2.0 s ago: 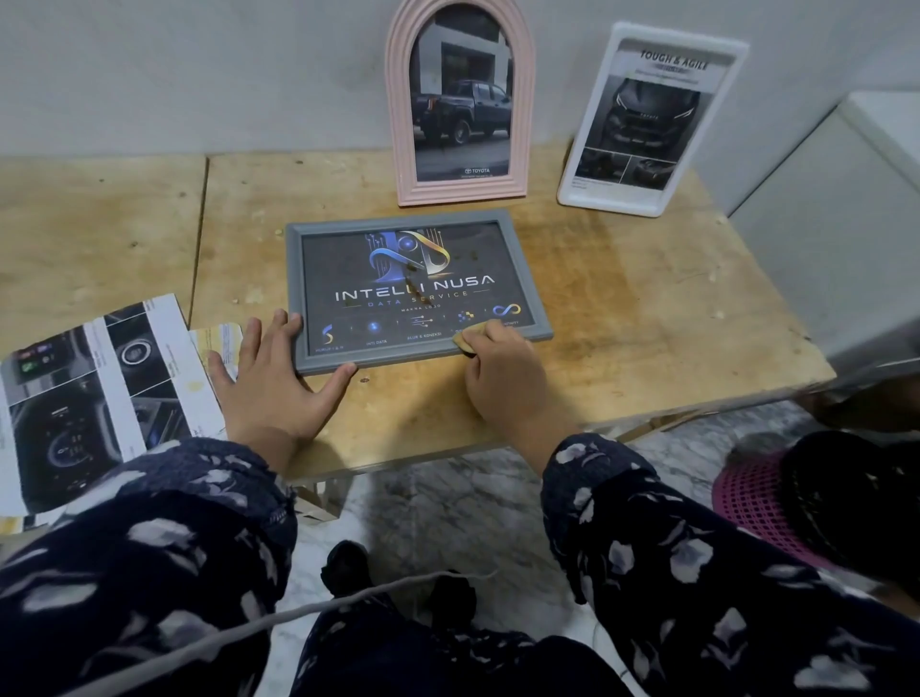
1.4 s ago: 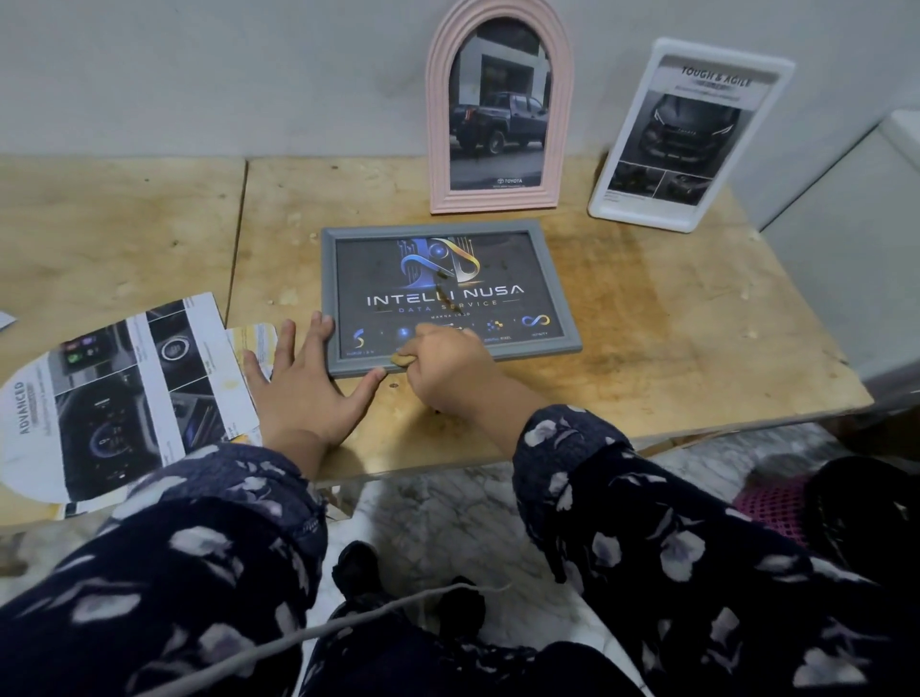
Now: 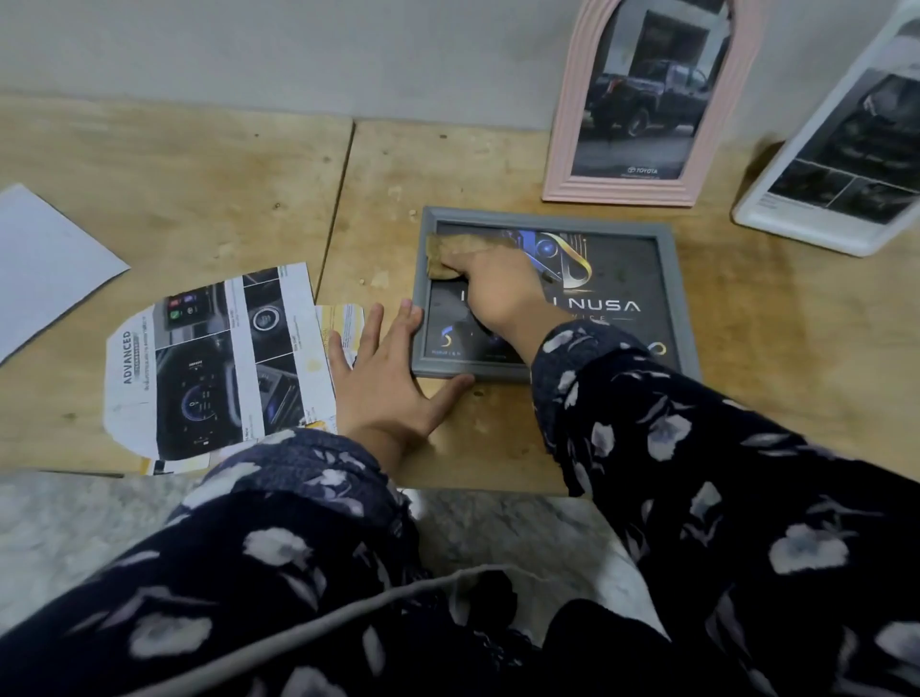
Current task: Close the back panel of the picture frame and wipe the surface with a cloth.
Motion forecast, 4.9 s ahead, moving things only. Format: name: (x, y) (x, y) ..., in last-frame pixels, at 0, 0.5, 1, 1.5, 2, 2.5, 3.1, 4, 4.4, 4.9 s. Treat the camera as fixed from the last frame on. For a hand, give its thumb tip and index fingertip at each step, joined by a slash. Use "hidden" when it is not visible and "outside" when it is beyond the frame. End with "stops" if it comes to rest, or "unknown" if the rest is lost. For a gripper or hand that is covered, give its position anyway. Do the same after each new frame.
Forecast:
brown cleaning cloth: (451, 256) (450, 323) (475, 303) (488, 243) (485, 309) (491, 347) (528, 245) (539, 350) (566, 235) (551, 250)
left hand: (470, 367)/(417, 303) (470, 373)/(417, 305) (473, 369)/(419, 303) (471, 367)/(417, 302) (468, 371)/(415, 307) (469, 371)/(414, 307) (467, 371)/(415, 307) (468, 374)/(415, 307) (467, 372)/(414, 308) (448, 347)/(415, 313)
right hand: (480, 269)/(442, 242) (461, 351)/(437, 314) (507, 284)/(470, 287) (523, 277)/(478, 230) (505, 327)/(476, 295) (523, 347)/(483, 335) (555, 257)/(530, 251) (575, 349)/(534, 347) (592, 247)/(562, 232) (581, 275)/(546, 252)

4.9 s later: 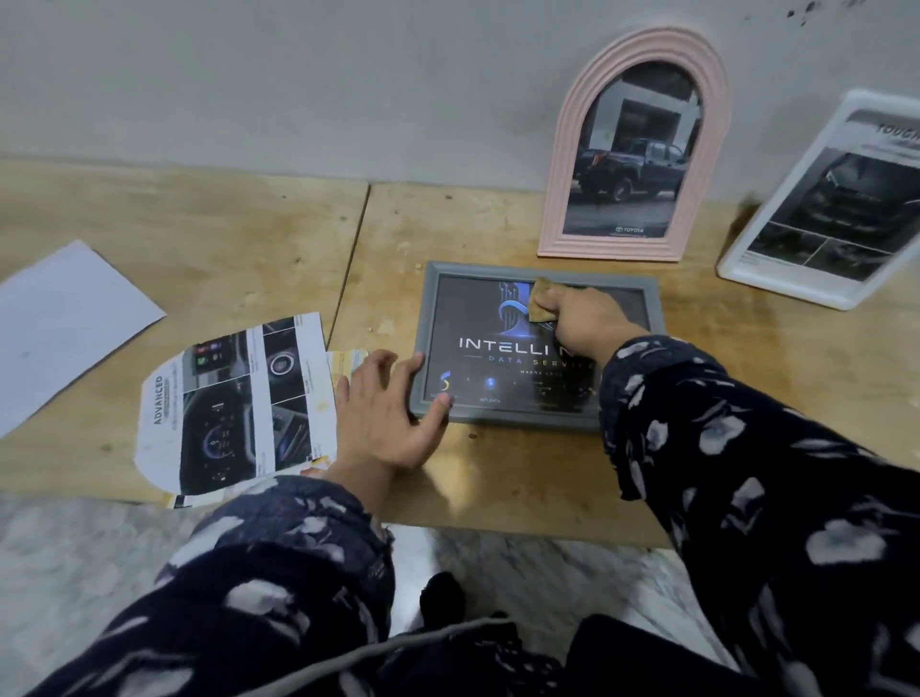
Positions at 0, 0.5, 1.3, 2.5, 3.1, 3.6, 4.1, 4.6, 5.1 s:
brown cleaning cloth: (543, 300) (546, 298) (546, 297) (585, 282) (578, 366) (661, 341) (616, 309) (623, 388) (660, 276)
left hand: (443, 391)/(416, 358) (385, 378)/(375, 343) (535, 435)/(492, 355) (534, 418)/(483, 348) (535, 421)/(480, 352) (560, 426)/(513, 347) (625, 418)/(571, 346) stops
right hand: (571, 324)/(540, 302) (578, 319)/(547, 301) (573, 314)/(538, 290) (618, 291)/(581, 276) (598, 388)/(571, 351) (663, 316)/(638, 306) (638, 334)/(597, 308) (641, 405)/(605, 376) (688, 284)/(651, 278)

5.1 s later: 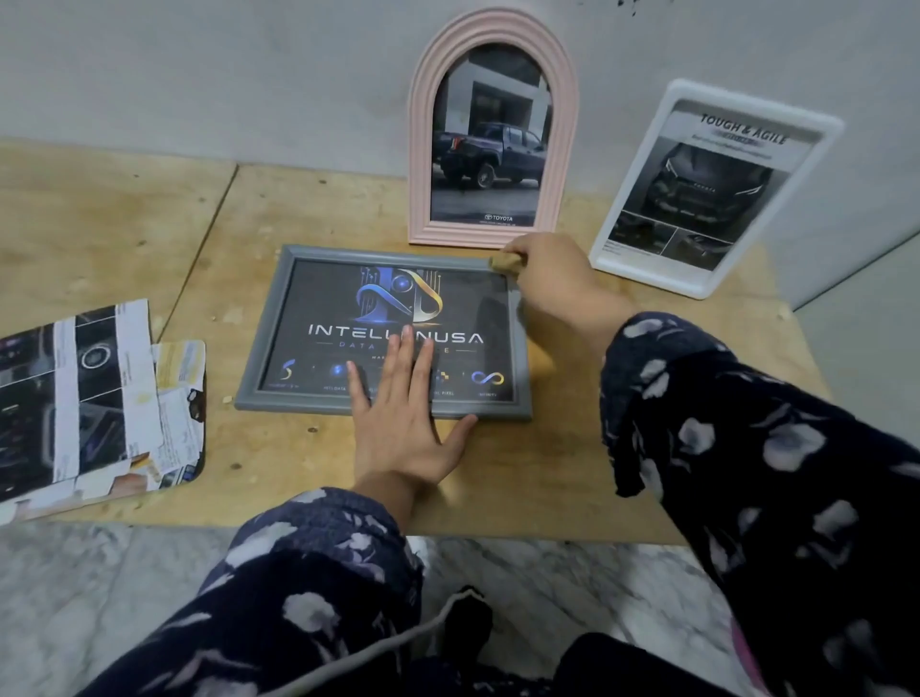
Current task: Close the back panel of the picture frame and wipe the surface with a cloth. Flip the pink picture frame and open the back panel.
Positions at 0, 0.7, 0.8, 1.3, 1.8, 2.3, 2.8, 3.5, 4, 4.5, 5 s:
gray rectangular picture frame: (392, 332) (392, 332) (392, 332) (392, 332) (385, 342) (160, 293) outside (113, 143) (246, 127) (229, 117) (223, 119)
brown cleaning cloth: (507, 263) (507, 389) (518, 404) (567, 407) (508, 385) (334, 309) (136, 245) (171, 279) stops
left hand: (470, 410)/(420, 336) (473, 409)/(415, 336) (472, 410)/(414, 336) (431, 376)/(397, 322) (278, 330)/(257, 334) outside outside outside (107, 72)/(97, 83) (134, 115)/(90, 86) (352, 128)/(345, 95)
right hand: (531, 271)/(501, 265) (523, 396)/(498, 386) (511, 390)/(504, 401) (588, 386)/(581, 377) (538, 355)/(525, 352) (354, 276)/(340, 281) (160, 252)/(133, 240) (252, 130)/(233, 115) (331, 158)/(363, 131) (339, 172)/(379, 140) (496, 194)/(516, 159)

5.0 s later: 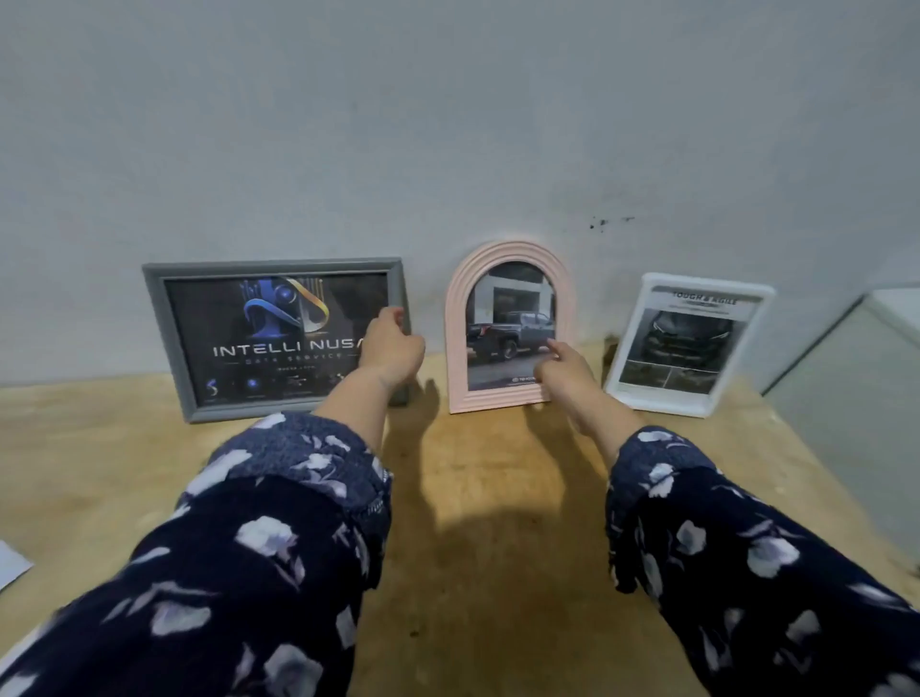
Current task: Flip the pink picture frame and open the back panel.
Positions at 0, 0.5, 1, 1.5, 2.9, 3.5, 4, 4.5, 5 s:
pink arched picture frame: (510, 326) (513, 321) (508, 323) (484, 424) (477, 496) stops
brown arched back panel: hidden hidden hidden hidden (478, 494) (479, 496) (475, 494) (468, 490) (466, 472)
pickup truck picture with white back: (510, 326) (513, 321) (508, 324) hidden hidden hidden hidden hidden (469, 511)
left hand: (414, 337)/(399, 309) (481, 308)/(445, 298) (441, 308)/(398, 318) (387, 387)/(382, 402) (420, 505)/(380, 495) (403, 477)/(375, 492) unknown
right hand: (543, 372)/(546, 338) (574, 337)/(573, 313) (582, 307)/(568, 284) (517, 434)/(485, 398) (563, 556)/(567, 514) (555, 572)/(552, 487) (554, 576)/(551, 485) (549, 578)/(548, 480) (545, 558)/(548, 463)

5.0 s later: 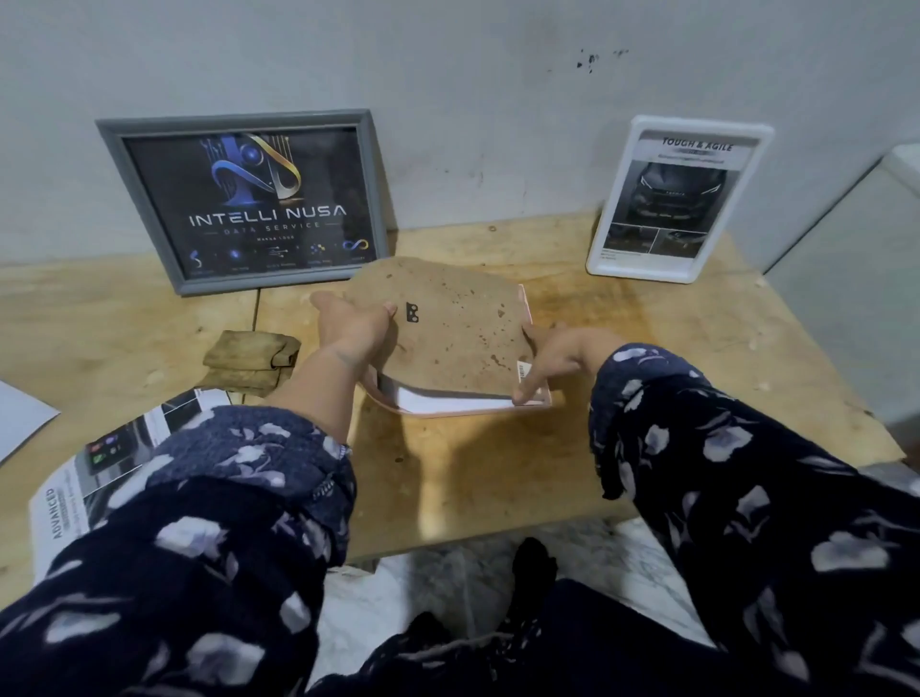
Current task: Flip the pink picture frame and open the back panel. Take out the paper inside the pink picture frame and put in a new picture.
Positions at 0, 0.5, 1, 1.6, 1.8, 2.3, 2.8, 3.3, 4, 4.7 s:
brown arched back panel: (443, 328) (587, 339) (651, 362) stops
pickup truck picture with white back: (438, 400) (438, 400) (438, 400) (438, 400) (438, 400) (455, 348) (458, 353) (464, 356) (447, 327) (96, 420)
left hand: (387, 303)/(340, 299) (532, 332)/(478, 314) (595, 376)/(573, 352) (493, 353)/(472, 327) (428, 362)/(397, 327) (418, 372)/(371, 322) (419, 374)/(372, 324) (422, 373)/(372, 326) (367, 314)/(357, 312) outside
right hand: (515, 400)/(526, 324) (661, 390)/(669, 327) (727, 395)/(721, 361) (637, 339)/(619, 317) (533, 332)/(524, 305) (499, 335)/(512, 288) (497, 326)/(486, 301) (520, 339)/(510, 324) (517, 318)/(502, 294) (126, 373)/(100, 356)

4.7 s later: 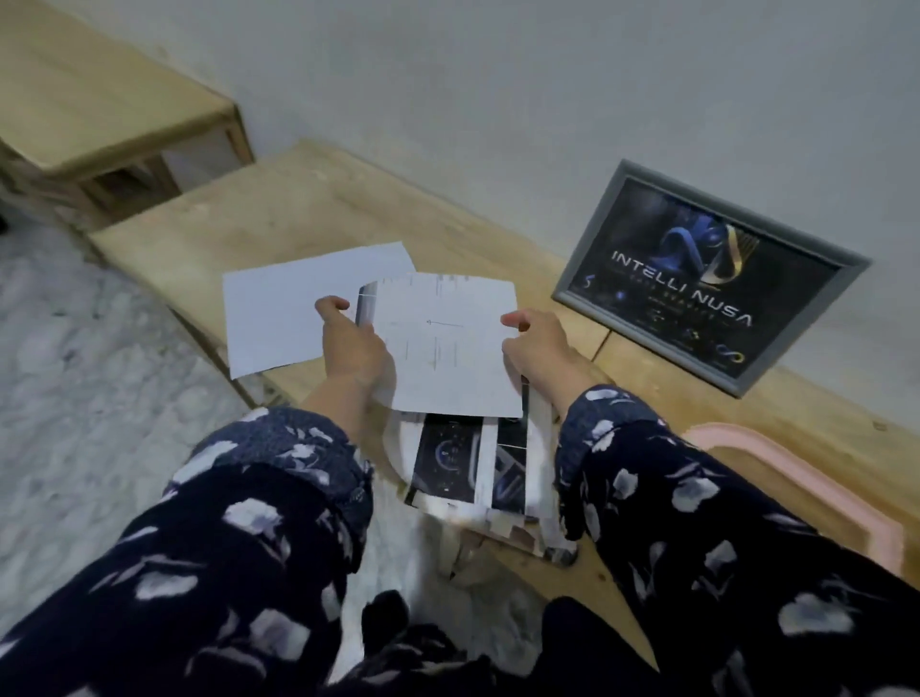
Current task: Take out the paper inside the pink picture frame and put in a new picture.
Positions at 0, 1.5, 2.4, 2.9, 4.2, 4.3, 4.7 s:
pickup truck picture with white back: (440, 343) (371, 288) (371, 288) (371, 288) hidden hidden hidden
arched car dashboard picture: (463, 460) (463, 437) (635, 423) (774, 524) (741, 506) stops
left hand: (356, 327)/(346, 311) (457, 508)/(457, 441) (558, 446)/(622, 404) (712, 529)/(768, 505) outside outside outside
right hand: (515, 343)/(504, 318) (492, 517)/(510, 454) (737, 513)/(711, 473) (851, 645)/(842, 593) outside outside outside

